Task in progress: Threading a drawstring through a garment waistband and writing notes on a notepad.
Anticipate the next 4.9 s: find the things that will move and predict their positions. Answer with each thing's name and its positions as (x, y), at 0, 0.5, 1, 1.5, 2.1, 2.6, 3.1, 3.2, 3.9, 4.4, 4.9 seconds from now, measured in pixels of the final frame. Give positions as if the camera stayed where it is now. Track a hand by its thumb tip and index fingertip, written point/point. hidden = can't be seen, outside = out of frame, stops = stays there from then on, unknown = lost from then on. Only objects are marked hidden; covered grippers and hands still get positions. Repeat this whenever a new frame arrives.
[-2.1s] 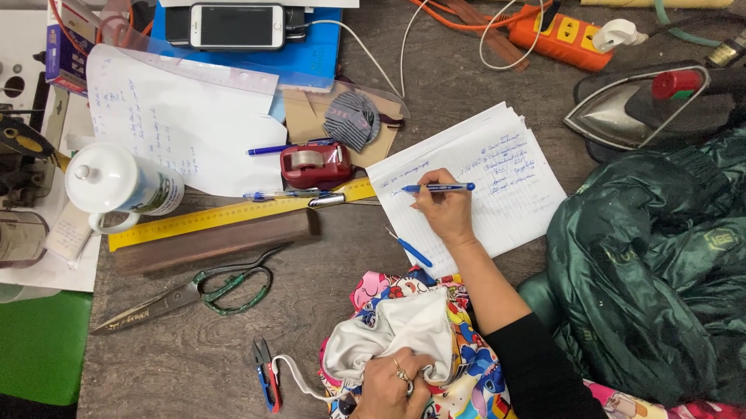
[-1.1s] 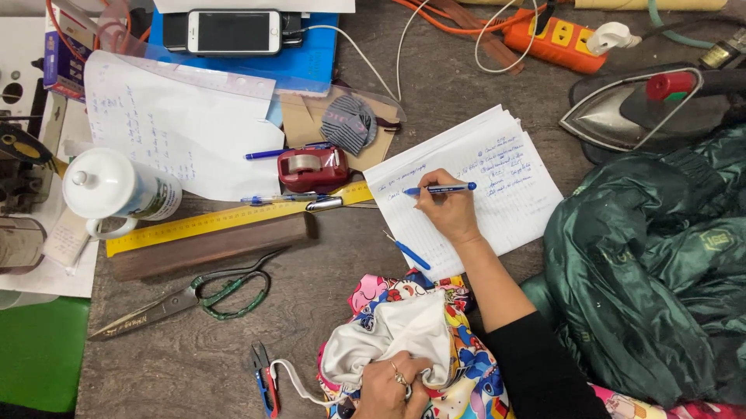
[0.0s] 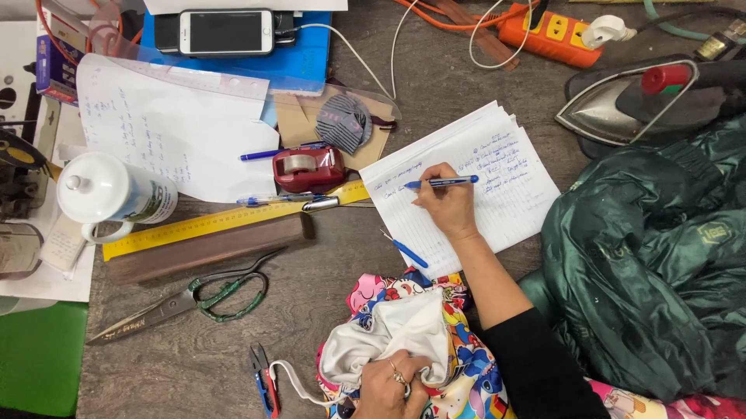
blue and silver ballpoint pen: (442, 182) (448, 181) (450, 178) (451, 178) (470, 174) (429, 199) (425, 199) (424, 201) (427, 198) (425, 199) (433, 195)
right hand: (420, 183)/(422, 180) (428, 179)/(429, 180) (430, 178)/(431, 178) (432, 176)/(432, 177) (452, 169)/(451, 166) (410, 198)/(411, 198) (406, 200)/(406, 197) (407, 203)/(406, 200) (408, 199)/(409, 197) (409, 201)/(408, 201) (414, 196)/(414, 195)

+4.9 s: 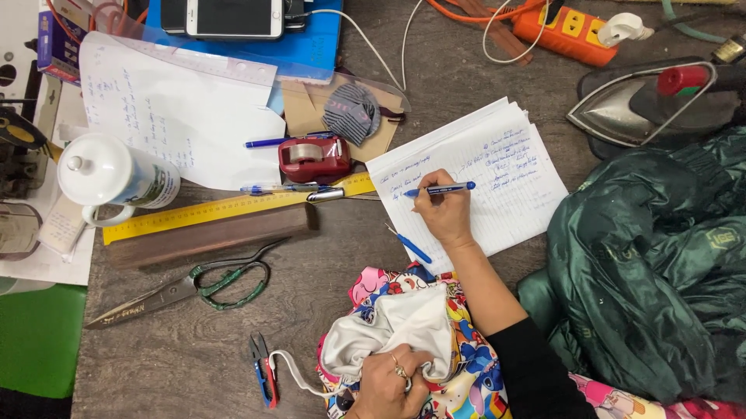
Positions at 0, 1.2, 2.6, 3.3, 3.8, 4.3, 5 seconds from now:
blue and silver ballpoint pen: (439, 190) (445, 187) (455, 183) (456, 182) (458, 183) (459, 182) (470, 167)
right hand: (421, 190)/(421, 189) (426, 185)/(427, 187) (435, 180)/(435, 182) (437, 179)/(437, 182) (438, 180)/(439, 183) (439, 180)/(438, 181) (450, 163)/(451, 162)

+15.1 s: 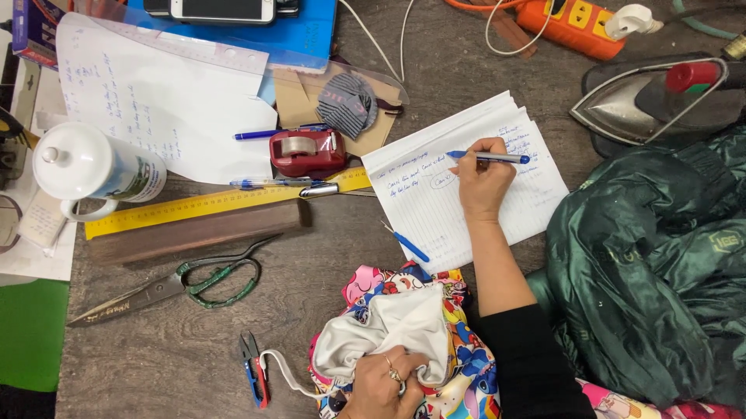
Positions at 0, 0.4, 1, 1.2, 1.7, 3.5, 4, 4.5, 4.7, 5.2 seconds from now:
blue and silver ballpoint pen: (488, 157) (492, 158) (469, 163) (473, 159) (484, 161) hidden hidden hidden outside (516, 226)
left hand: (410, 369)/(424, 364) (410, 368)/(425, 363) (411, 368)/(426, 363) (411, 369)/(426, 363) (411, 369)/(425, 363) (405, 377)/(418, 368) (405, 375)/(416, 365) (404, 367)/(410, 356) (400, 371)/(404, 355) (407, 376)/(413, 362)
right hand: (469, 155)/(470, 153) (475, 157)/(472, 157) (449, 161)/(449, 163) (452, 156)/(454, 157) (466, 156)/(464, 159) outside/(351, 61) unknown

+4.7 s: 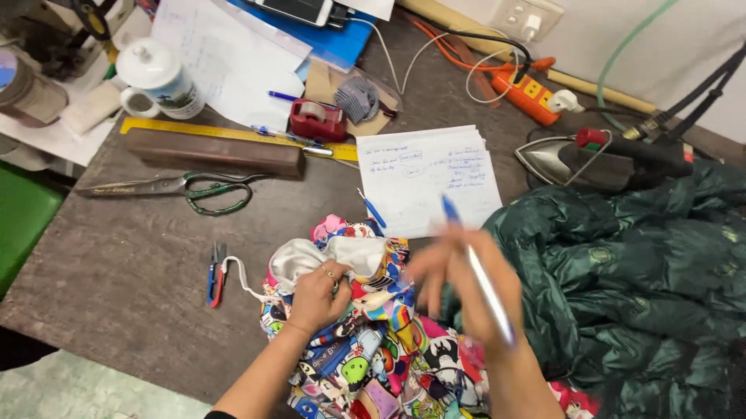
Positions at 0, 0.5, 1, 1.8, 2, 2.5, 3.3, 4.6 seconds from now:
blue and silver ballpoint pen: (478, 270) (456, 196) (430, 186) (427, 188) (421, 188) (419, 186) (449, 177) (484, 148)
right hand: (452, 267)/(434, 246) (446, 187)/(440, 185) (421, 180)/(420, 178) (419, 182)/(417, 180) (412, 183)/(411, 182) (407, 181)/(408, 178) (438, 169)/(439, 166) (470, 146)/(469, 145)

